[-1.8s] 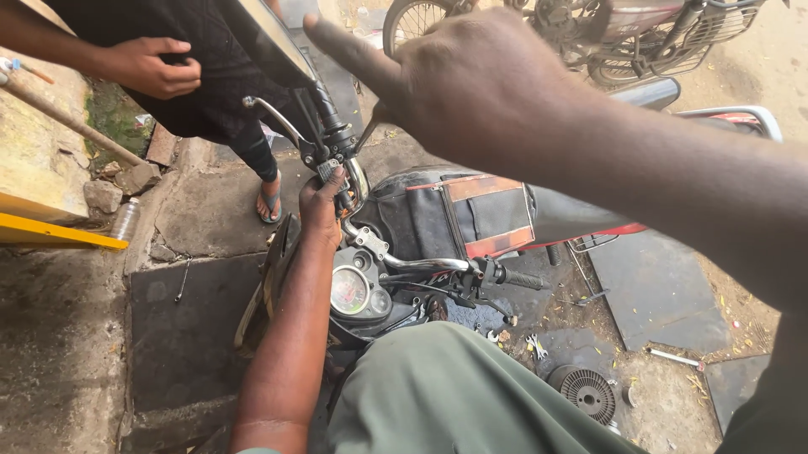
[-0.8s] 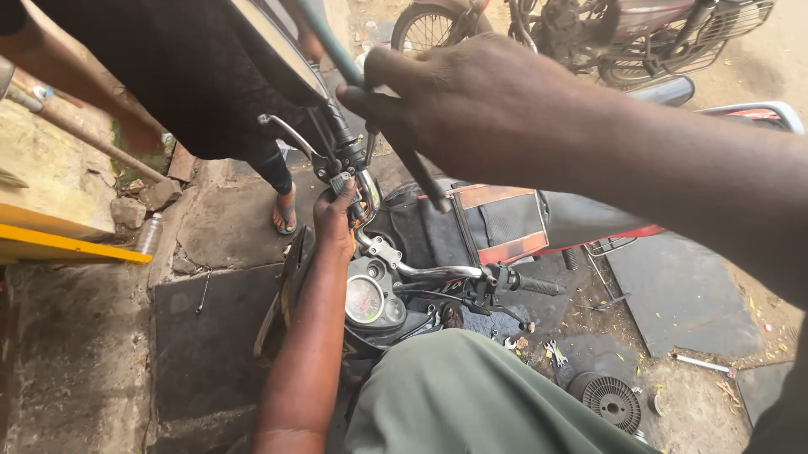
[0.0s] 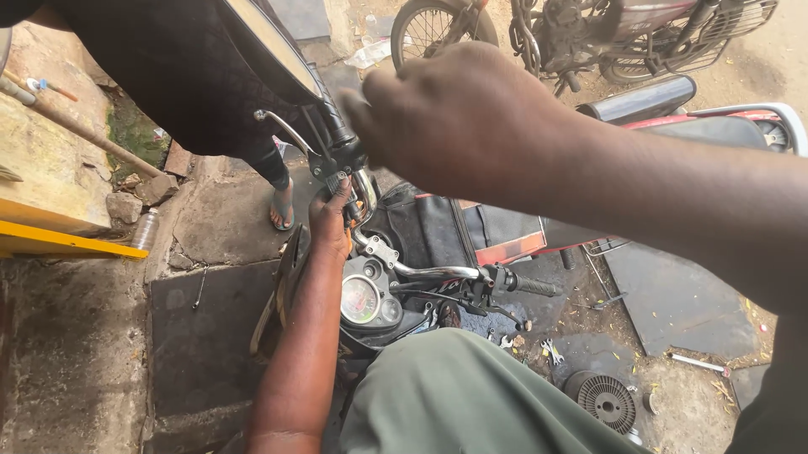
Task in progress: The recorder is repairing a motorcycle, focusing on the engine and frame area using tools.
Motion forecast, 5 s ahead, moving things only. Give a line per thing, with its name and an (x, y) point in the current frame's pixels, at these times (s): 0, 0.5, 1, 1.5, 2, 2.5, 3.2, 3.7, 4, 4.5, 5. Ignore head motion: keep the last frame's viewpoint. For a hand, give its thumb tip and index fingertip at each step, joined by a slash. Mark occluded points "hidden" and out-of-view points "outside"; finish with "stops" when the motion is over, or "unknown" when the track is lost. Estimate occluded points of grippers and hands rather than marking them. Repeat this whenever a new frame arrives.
T-handle socket wrench with teal grip: (385, 160) (395, 169) (368, 131) (339, 90) (398, 113) (382, 165) (400, 126) (390, 201) (384, 203) (315, 184) (228, 160)
brake lever and reservoir assembly with mirror: (336, 179) (335, 180) (341, 185) (336, 183) (333, 183) (333, 186) (340, 184) (339, 185) (338, 186) (335, 186) (285, 131)
left hand: (345, 179)/(349, 177) (347, 180)/(349, 179) (352, 185)/(352, 181) (349, 183)/(350, 181) (345, 181)/(355, 178) (344, 187)/(346, 183) (350, 184)/(354, 181) (349, 184)/(355, 183) (350, 185)/(355, 187) (348, 186)/(349, 187) (366, 184)/(344, 171)
right hand: (371, 139)/(378, 112) (379, 146)/(364, 100) (393, 163)/(380, 146) (414, 158)/(363, 112) (379, 122)/(385, 47) (387, 140)/(359, 54) (387, 161)/(415, 129) (414, 188)/(417, 177) (401, 194)/(402, 179) (385, 191)/(340, 151) (342, 192)/(254, 137)

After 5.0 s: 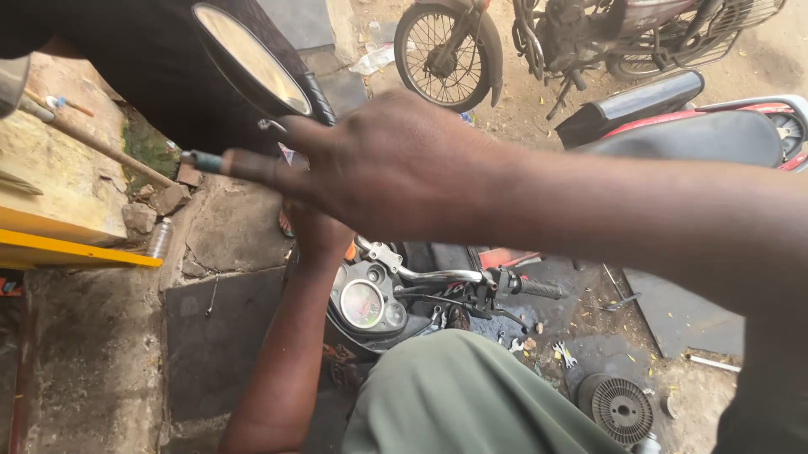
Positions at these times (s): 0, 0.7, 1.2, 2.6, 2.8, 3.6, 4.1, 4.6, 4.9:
T-handle socket wrench with teal grip: (217, 164) (295, 156) (328, 180) (341, 224) (291, 163) (308, 167) (290, 153) (328, 191) (300, 174)
brake lever and reservoir assembly with mirror: (284, 136) (296, 143) hidden (293, 145) (294, 141) (270, 130) (293, 131) (265, 76) (250, 69)
left hand: (364, 187)/(343, 175) (350, 186)/(345, 185) (331, 188)/(330, 188) (354, 186)/(342, 183) (355, 186)/(340, 183) (361, 192)/(335, 162) (366, 196)/(333, 152) (384, 190)/(352, 137) (426, 174)/(404, 120)
right hand: (330, 194)/(242, 142) (333, 186)/(355, 162) (323, 166)/(332, 149) (352, 188)/(361, 164) (322, 206)/(352, 179) (338, 199)/(323, 170) (325, 192)/(344, 181) (314, 192)/(327, 186) (298, 198)/(308, 187)

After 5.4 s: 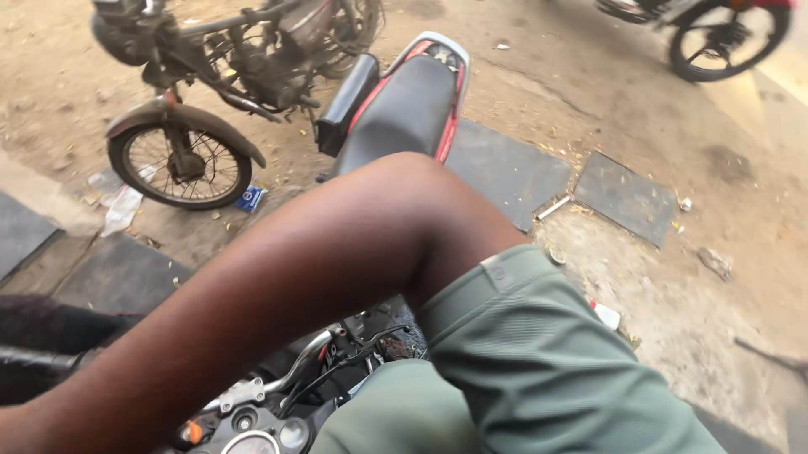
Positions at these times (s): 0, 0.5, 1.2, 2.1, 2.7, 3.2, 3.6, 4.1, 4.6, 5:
T-handle socket wrench with teal grip: outside outside hidden outside (20, 428) (10, 421) (48, 400) (84, 398) (104, 381) (132, 348)
brake lever and reservoir assembly with mirror: outside outside (32, 358) (96, 339) (152, 343) (150, 352) (145, 352) (152, 355) (142, 359) (148, 362)
left hand: (311, 271)/(276, 244) (273, 226)/(228, 205) (172, 326)/(115, 330) (187, 338)/(140, 323) (184, 328)/(153, 330) (178, 330)/(143, 332) (169, 330)/(140, 332) (177, 329)/(141, 331) (173, 340)/(138, 336) (181, 343)/(139, 342)
right hand: (74, 375)/(99, 364) outside (88, 410)/(68, 398) (107, 428)/(34, 446) (73, 395)/outside (74, 413)/(25, 428) (81, 386)/(75, 334) (91, 419)/(65, 403) (26, 400)/(43, 393) (111, 389)/(97, 367)

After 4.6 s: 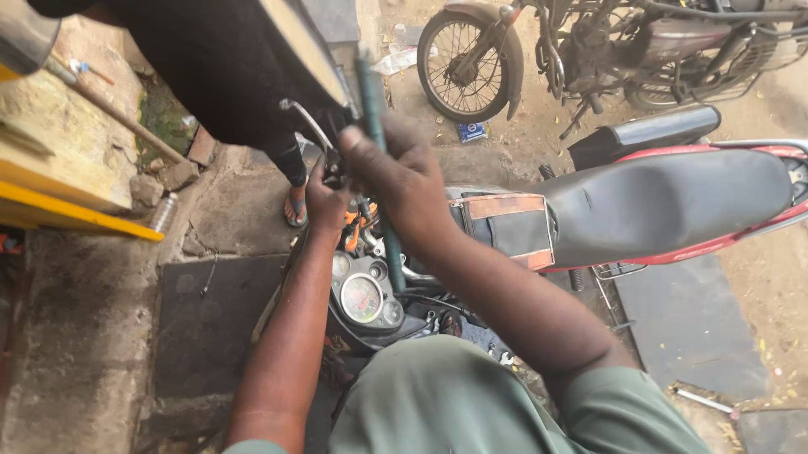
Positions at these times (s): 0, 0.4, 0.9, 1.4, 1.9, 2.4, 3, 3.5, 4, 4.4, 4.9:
T-handle socket wrench with teal grip: (381, 170) (400, 165) (336, 221) (347, 206) (326, 195) (336, 175) (379, 189) (383, 191) (353, 165) (365, 199) (374, 169)
brake lever and reservoir assembly with mirror: (335, 170) (331, 175) (301, 87) (327, 145) (327, 134) (326, 140) (328, 148) (329, 147) (312, 140) (325, 158) (326, 145)
left hand: (361, 177)/(345, 153) (360, 183)/(337, 156) (345, 175)/(351, 154) (348, 177)/(359, 162) (373, 188)/(363, 172) (368, 169)/(343, 145) (368, 169)/(360, 156) (390, 172)/(378, 157) (374, 163)/(362, 150) (384, 173)/(373, 161) (387, 183)/(383, 168)
right hand: (349, 139)/(345, 143) (378, 180)/(366, 155) (336, 179)/(309, 156) (346, 212)/(326, 163) (346, 202)/(356, 176) (347, 179)/(354, 136) (404, 193)/(395, 178) (406, 191)/(399, 177) (389, 215)/(356, 202) (389, 183)/(361, 132) (372, 208)/(336, 179)

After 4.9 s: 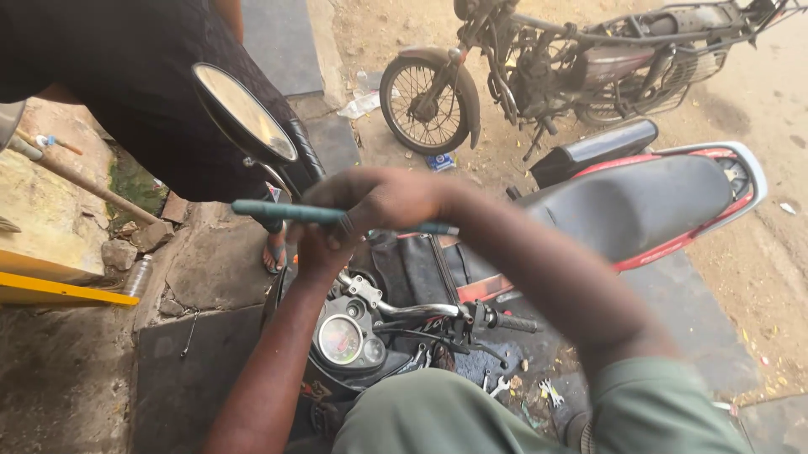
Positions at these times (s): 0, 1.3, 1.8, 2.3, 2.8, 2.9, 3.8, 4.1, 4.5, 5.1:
T-handle socket wrench with teal grip: (335, 217) (353, 223) (345, 258) (327, 257) (391, 284) (388, 285) (390, 230) (388, 228) (342, 221) (372, 218)
brake lever and reservoir assembly with mirror: (297, 195) (296, 194) (309, 221) (311, 219) (312, 227) (312, 227) (312, 229) (313, 231) (315, 240) (321, 233)
left hand: (358, 224)/(353, 211) (356, 220)/(349, 202) (359, 227)/(349, 221) (346, 222)/(348, 205) (353, 245)/(347, 233) (351, 246)/(344, 238) (333, 240)/(315, 224) (331, 240)/(316, 225) (326, 243)/(307, 229) (341, 243)/(307, 229)
right hand: (337, 253)/(300, 231) (328, 244)/(337, 233) (324, 232)/(339, 220) (315, 219)/(335, 222) (383, 298)/(365, 277) (380, 303)/(360, 283) (377, 246)/(367, 242) (376, 246)/(370, 248) (307, 249)/(329, 238) (341, 234)/(351, 222)

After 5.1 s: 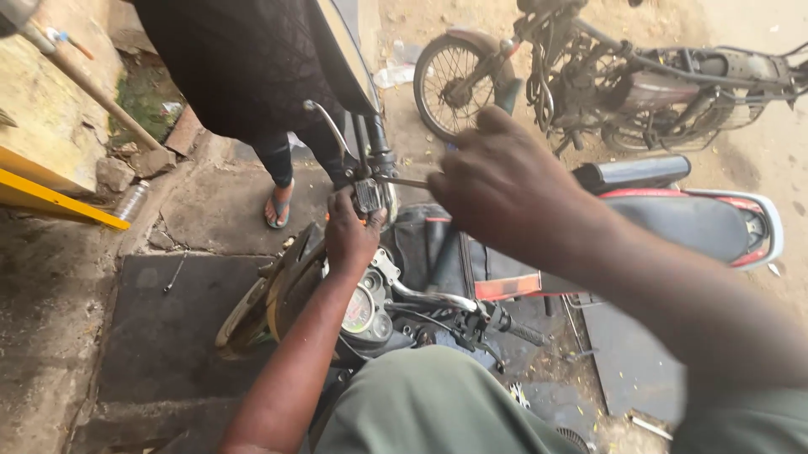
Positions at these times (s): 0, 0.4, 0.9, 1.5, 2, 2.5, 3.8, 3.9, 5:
T-handle socket wrench with teal grip: (473, 189) (525, 184) (468, 188) (459, 197) (463, 193) (544, 252) outside outside outside
brake lever and reservoir assembly with mirror: (366, 194) (365, 192) (364, 191) (367, 193) (365, 192) (364, 176) hidden hidden hidden
left hand: (383, 209)/(352, 186) (385, 211)/(351, 187) (383, 208)/(352, 185) (382, 207)/(352, 194) (383, 205)/(351, 190) (385, 201)/(351, 176) (386, 263)/(385, 248) (401, 326)/(399, 311) (438, 419)/(429, 408)
right hand: (435, 199)/(450, 189) (497, 211)/(487, 190) (469, 201)/(470, 205) (408, 193)/(433, 197) (419, 187)/(429, 185) (533, 203)/(540, 187) outside outside outside

